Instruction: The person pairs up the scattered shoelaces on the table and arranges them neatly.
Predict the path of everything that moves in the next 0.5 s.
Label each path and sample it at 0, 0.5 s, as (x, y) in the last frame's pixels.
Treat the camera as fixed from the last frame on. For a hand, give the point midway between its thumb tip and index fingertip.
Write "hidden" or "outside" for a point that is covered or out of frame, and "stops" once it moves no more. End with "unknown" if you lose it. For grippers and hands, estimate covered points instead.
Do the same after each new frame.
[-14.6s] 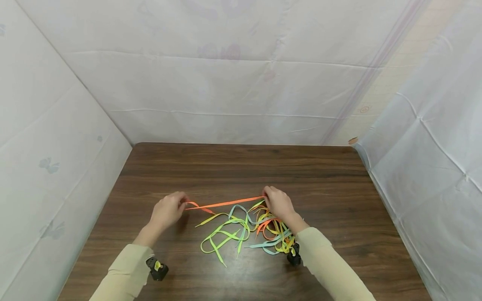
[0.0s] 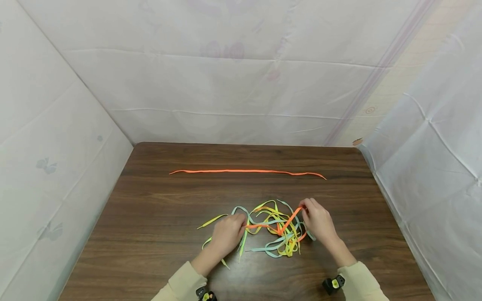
left hand: (237, 228) (224, 222)

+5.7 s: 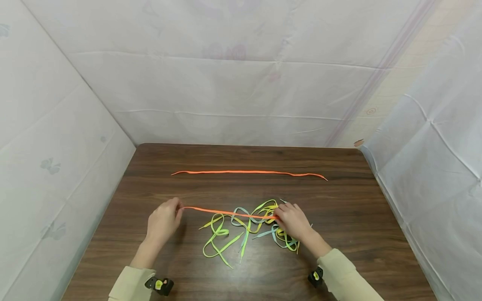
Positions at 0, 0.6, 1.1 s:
orange shoelace: (258, 217) (256, 213) (253, 208)

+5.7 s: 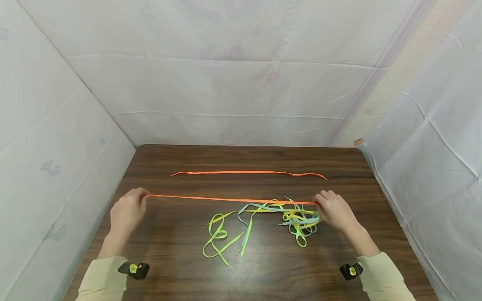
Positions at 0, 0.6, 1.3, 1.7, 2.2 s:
orange shoelace: (240, 200) (236, 201) (240, 198) (244, 193) (245, 181)
left hand: (139, 197) (131, 201) (138, 199) (145, 194) (150, 180)
right hand: (311, 204) (319, 204) (330, 200) (331, 193) (329, 181)

